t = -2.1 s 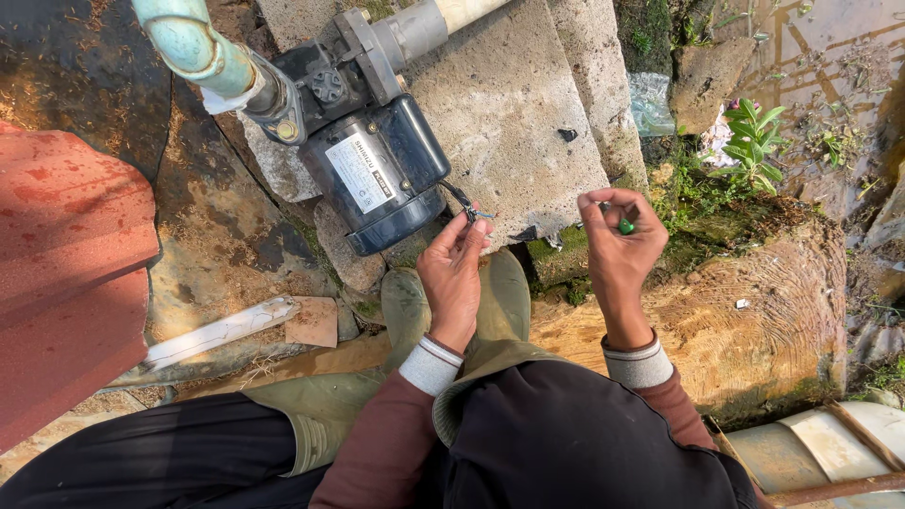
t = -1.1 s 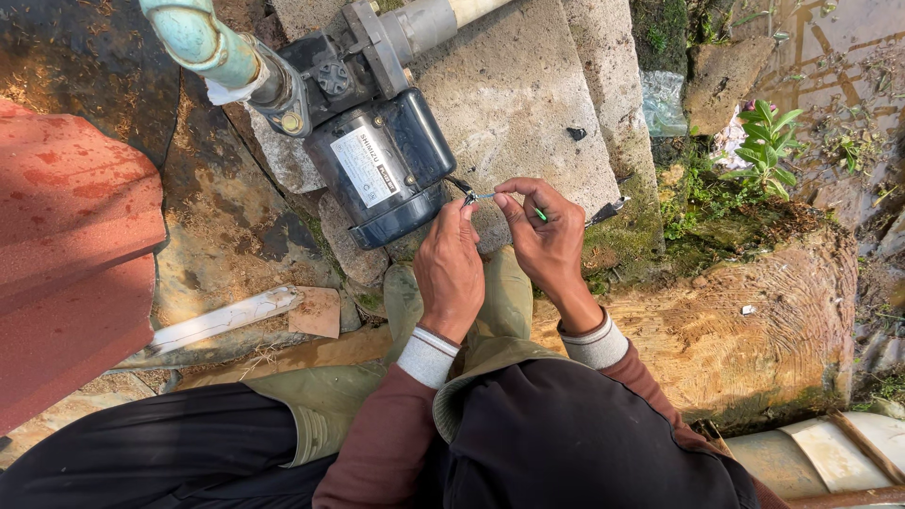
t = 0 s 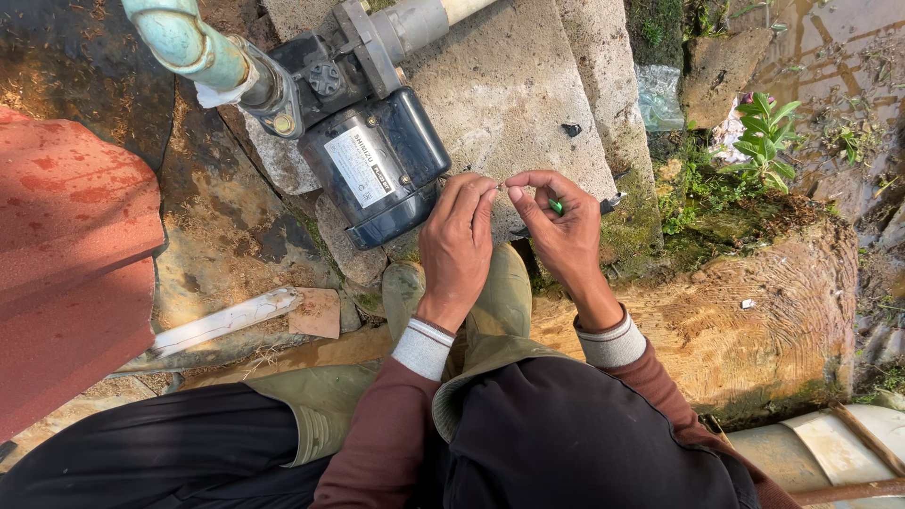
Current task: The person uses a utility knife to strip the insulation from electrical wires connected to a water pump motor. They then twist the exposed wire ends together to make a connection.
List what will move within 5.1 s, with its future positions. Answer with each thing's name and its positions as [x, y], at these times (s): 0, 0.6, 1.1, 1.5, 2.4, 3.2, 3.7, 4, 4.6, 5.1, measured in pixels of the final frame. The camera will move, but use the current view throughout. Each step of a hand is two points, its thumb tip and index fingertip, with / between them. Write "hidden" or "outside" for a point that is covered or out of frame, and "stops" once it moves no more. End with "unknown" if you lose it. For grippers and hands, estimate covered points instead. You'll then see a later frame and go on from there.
green utility knife: [556, 206] [544, 200] [545, 200] [539, 191] [514, 217] [521, 218] [517, 224] [511, 220] [512, 211] [509, 201]
left hand: [493, 193]/[491, 184] [483, 192]/[485, 189] [480, 193]/[481, 187] [479, 192]/[482, 170] [465, 193]/[462, 182] [482, 208]/[472, 196] [473, 208]/[468, 202] [469, 207]/[469, 201] [471, 202]/[467, 192] [464, 204]/[465, 190]
right hand: [514, 192]/[513, 179] [491, 202]/[499, 193] [510, 181]/[507, 170] [492, 188]/[495, 179] [483, 197]/[488, 191] [491, 198]/[495, 193] [486, 206]/[490, 198] [482, 198]/[481, 192] [479, 193]/[479, 186] [479, 186]/[472, 190]

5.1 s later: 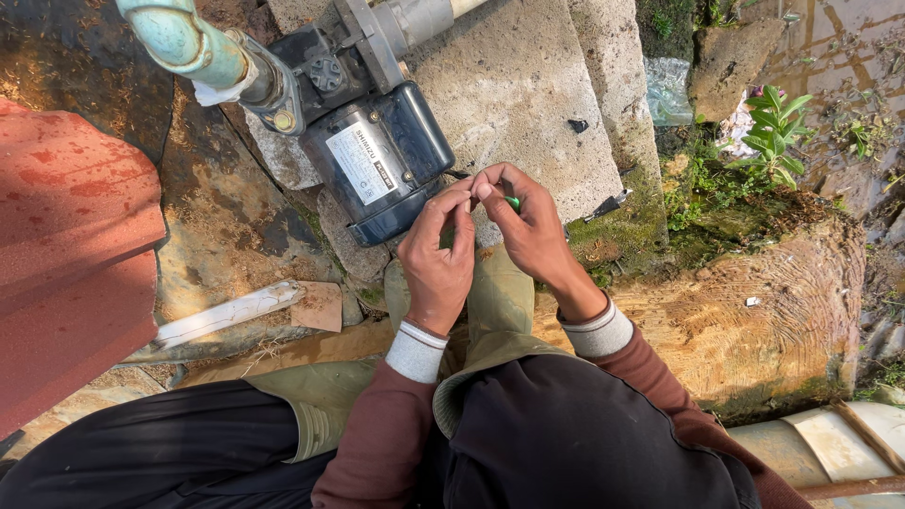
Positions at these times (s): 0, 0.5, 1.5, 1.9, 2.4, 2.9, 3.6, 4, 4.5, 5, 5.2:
green utility knife: [511, 202] [524, 196] [542, 200] [544, 194] [535, 176] [554, 177] [543, 166] [537, 198] [546, 207] [554, 184] [554, 181]
black pump motor cable with wire ends: [468, 181] [466, 178] [479, 180] [481, 180] [483, 185] [488, 192] [493, 189] [496, 188] [493, 184] stops
left hand: [465, 205]/[466, 191] [459, 191]/[464, 183] [477, 189]/[477, 177] [481, 191]/[485, 181] [486, 193]/[484, 180] [504, 196]/[499, 186] [502, 197]/[502, 187] [494, 196]/[502, 180] [502, 185]/[499, 178] [498, 182]/[496, 173] [497, 181]/[493, 173]
right hand: [480, 186]/[473, 190] [472, 191]/[479, 177] [500, 190]/[503, 172] [498, 189]/[501, 180] [499, 181]/[497, 183] [520, 183]/[521, 184] [513, 203]/[518, 194] [518, 204]/[517, 191] [523, 196]/[523, 192] [505, 191]/[506, 178] [508, 189]/[508, 180]

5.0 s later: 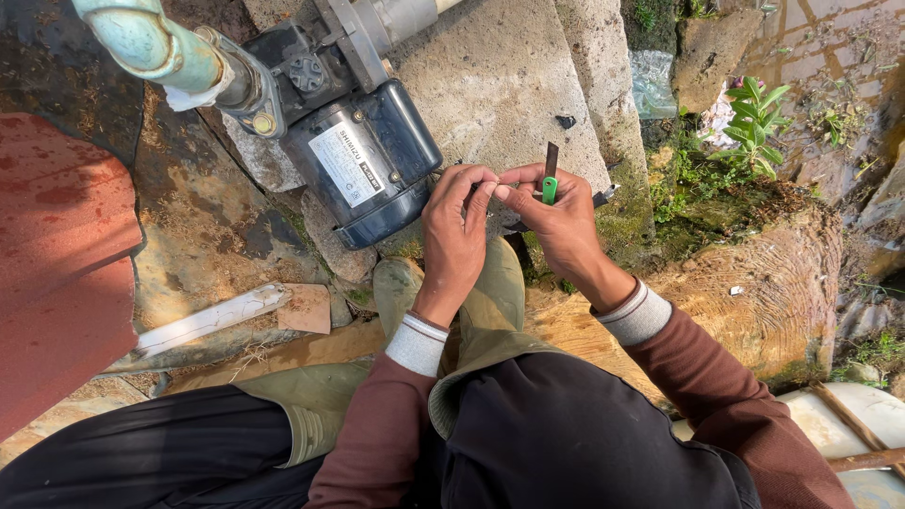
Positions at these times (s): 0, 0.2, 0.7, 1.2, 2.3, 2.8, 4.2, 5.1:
green utility knife: [549, 185] [548, 183] [537, 192] [548, 185] [526, 171] [542, 175] [576, 157] [542, 172]
black pump motor cable with wire ends: [484, 184] [482, 184] [479, 180] [484, 180] [478, 184] [473, 179] [484, 167] [478, 160]
left hand: [493, 184]/[491, 175] [492, 183]/[488, 175] [484, 180]/[483, 177] [489, 185]/[485, 178] [484, 194]/[480, 188] [486, 192]/[480, 176] [475, 176]/[471, 157] [468, 178]/[464, 164]
right hand: [499, 193]/[500, 179] [503, 191]/[502, 182] [508, 184]/[499, 173] [501, 189]/[500, 175] [491, 182]/[494, 176] [494, 179]/[493, 175] [532, 142]/[536, 123] [502, 157]/[501, 146]

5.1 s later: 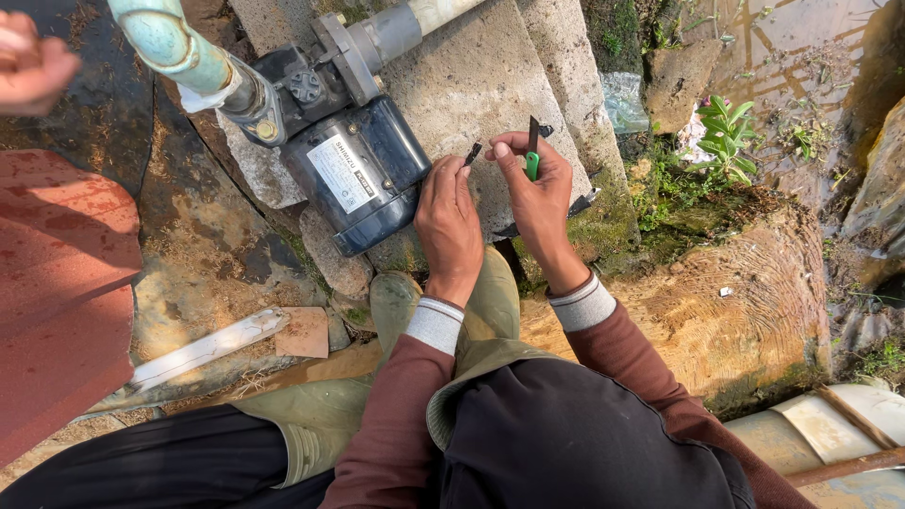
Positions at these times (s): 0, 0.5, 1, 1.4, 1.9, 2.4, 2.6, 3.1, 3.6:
green utility knife: [532, 161] [529, 188] [523, 211] [524, 211] [521, 221] [513, 212] [517, 214] [508, 198] [498, 202]
black pump motor cable with wire ends: [472, 154] [468, 170] [458, 177] [474, 193] [473, 203] [467, 195] [467, 189] [464, 183] [451, 186]
left hand: [464, 171]/[459, 158] [476, 204]/[474, 193] [460, 186]/[470, 180] [459, 192]/[455, 174] [469, 202]/[471, 188] [460, 195]/[471, 195] [463, 194]/[469, 198] [464, 195]/[469, 208] [457, 202]/[450, 198]
right hand: [494, 150]/[492, 141] [486, 182]/[490, 170] [483, 201]/[487, 186] [483, 203]/[486, 193] [480, 216]/[484, 204] [506, 206]/[497, 208] [495, 203]/[493, 203] [477, 191]/[473, 194] [465, 199]/[464, 201]

